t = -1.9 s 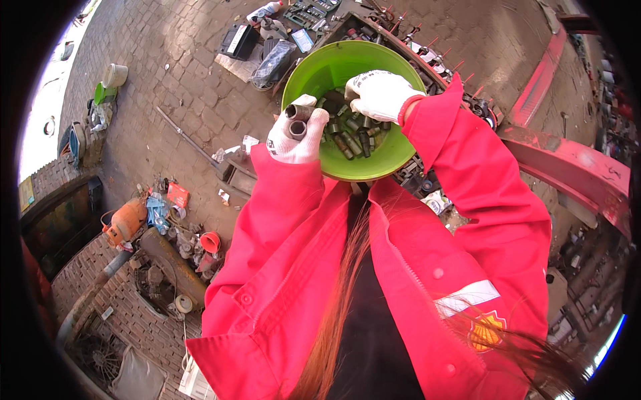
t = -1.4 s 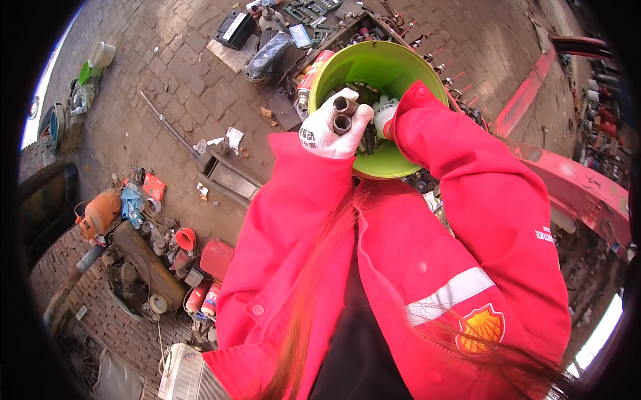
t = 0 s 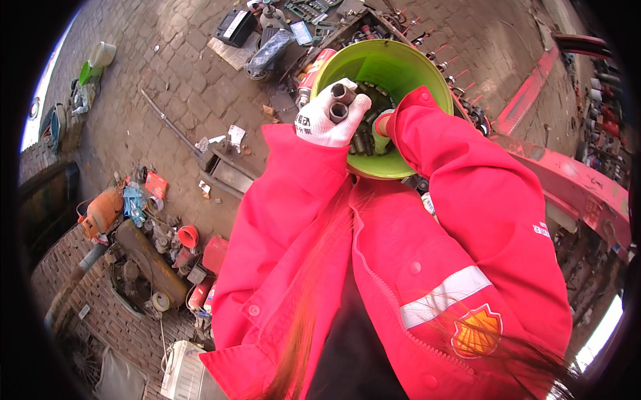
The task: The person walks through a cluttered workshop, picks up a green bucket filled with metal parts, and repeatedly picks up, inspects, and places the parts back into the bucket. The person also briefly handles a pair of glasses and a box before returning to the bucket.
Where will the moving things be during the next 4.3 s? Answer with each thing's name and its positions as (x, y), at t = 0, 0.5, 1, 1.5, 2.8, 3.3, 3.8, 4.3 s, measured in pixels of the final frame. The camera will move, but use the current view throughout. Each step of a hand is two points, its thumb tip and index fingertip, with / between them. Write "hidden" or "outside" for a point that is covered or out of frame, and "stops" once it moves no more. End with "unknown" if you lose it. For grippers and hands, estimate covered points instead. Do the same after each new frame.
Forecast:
green plastic bucket of metal parts: (382, 108) (382, 108) (382, 108) (382, 108) (382, 108) (381, 105) (351, 129) (332, 138)
pair of metal sockets: (340, 102) (329, 97) (312, 90) (307, 89) (230, 100) (259, 88) hidden hidden
handful of three metal sockets: hidden (402, 119) (471, 152) (476, 154) (405, 134) (421, 134) (403, 146) (391, 158)
left hand: (362, 104)/(352, 89) (355, 96)/(346, 83) (336, 90)/(329, 80) (330, 88)/(322, 75) (238, 80)/(243, 80) (278, 86)/(273, 91) (246, 145)/(245, 148) (235, 169)/(235, 176)
right hand: (375, 150)/(376, 144) (404, 128)/(384, 125) (496, 147)/(468, 124) (499, 152)/(481, 131) (410, 131)/(406, 118) (428, 125)/(417, 121) (401, 143)/(395, 137) (402, 137)/(389, 136)

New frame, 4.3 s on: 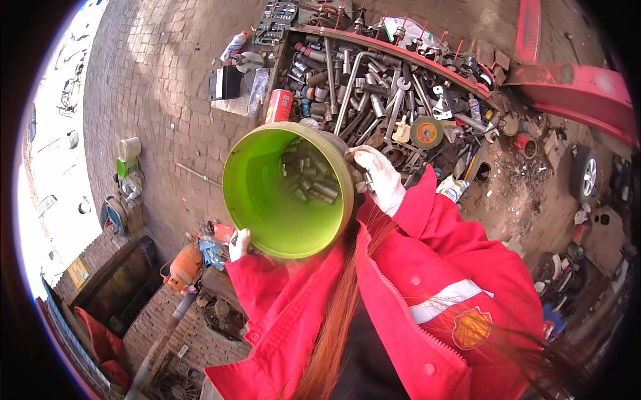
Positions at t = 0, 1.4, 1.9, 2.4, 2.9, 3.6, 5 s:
green plastic bucket of metal parts: (289, 189) (290, 189) (289, 190) (285, 191) (283, 191) (290, 187) (303, 176)
left hand: (243, 231)/(247, 234) (243, 228)/(245, 225) (244, 231)/(249, 230) (235, 227)/(241, 229) (204, 231)/(210, 232) (243, 225)/(248, 229) (265, 222)/(267, 213)
right hand: (363, 153)/(354, 154) (321, 95)/(324, 100) (333, 99)/(342, 88) (368, 115)/(370, 105) (376, 91)/(381, 74) (383, 95)/(386, 96) (327, 64)/(323, 44)

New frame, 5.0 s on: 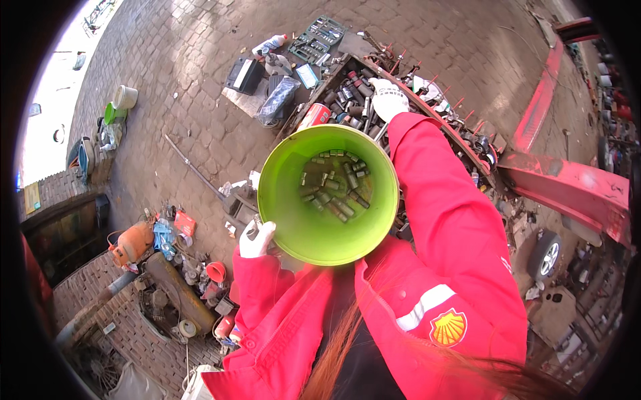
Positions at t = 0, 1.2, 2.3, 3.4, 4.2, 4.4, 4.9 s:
green plastic bucket of metal parts: (329, 194) (328, 209) (329, 208) (330, 208) (325, 210) (320, 214) (311, 214)
pair of metal sockets: (254, 230) (253, 247) (255, 247) (255, 247) (251, 246) (247, 250) (239, 249)
small metal socket: hidden hidden hidden hidden (366, 92) (368, 106) (377, 136)
left hand: (270, 226)/(272, 218) (268, 240)/(269, 228) (271, 239)/(269, 227) (272, 242)/(270, 229) (267, 240)/(267, 231) (262, 242)/(262, 235) (253, 242)/(254, 237)
right hand: (369, 101)/(373, 81) (364, 77)/(365, 76) (363, 71)/(360, 66) (341, 87)/(345, 89) (368, 89)/(365, 85) (374, 102)/(368, 100) (382, 134)/(374, 132)

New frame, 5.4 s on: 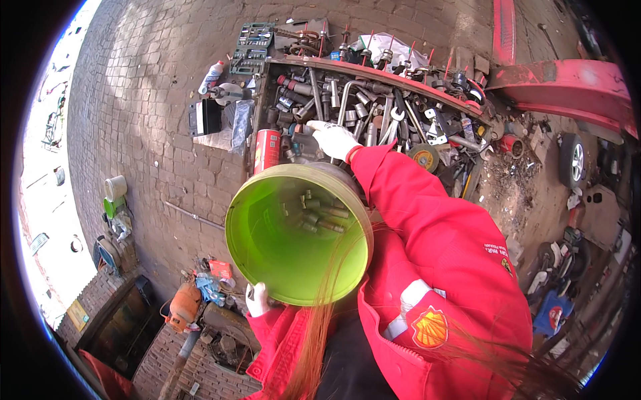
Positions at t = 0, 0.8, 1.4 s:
green plastic bucket of metal parts: (299, 234) (303, 232) (337, 241)
pair of metal sockets: (251, 295) (257, 297) (298, 312)
small metal socket: (306, 130) (283, 164) (266, 190)
left hand: (259, 282)/(259, 278) (268, 287)/(266, 281) (315, 305)/(303, 290)
right hand: (319, 131)/(314, 120) (355, 146)/(346, 141) (267, 175)/(257, 174)

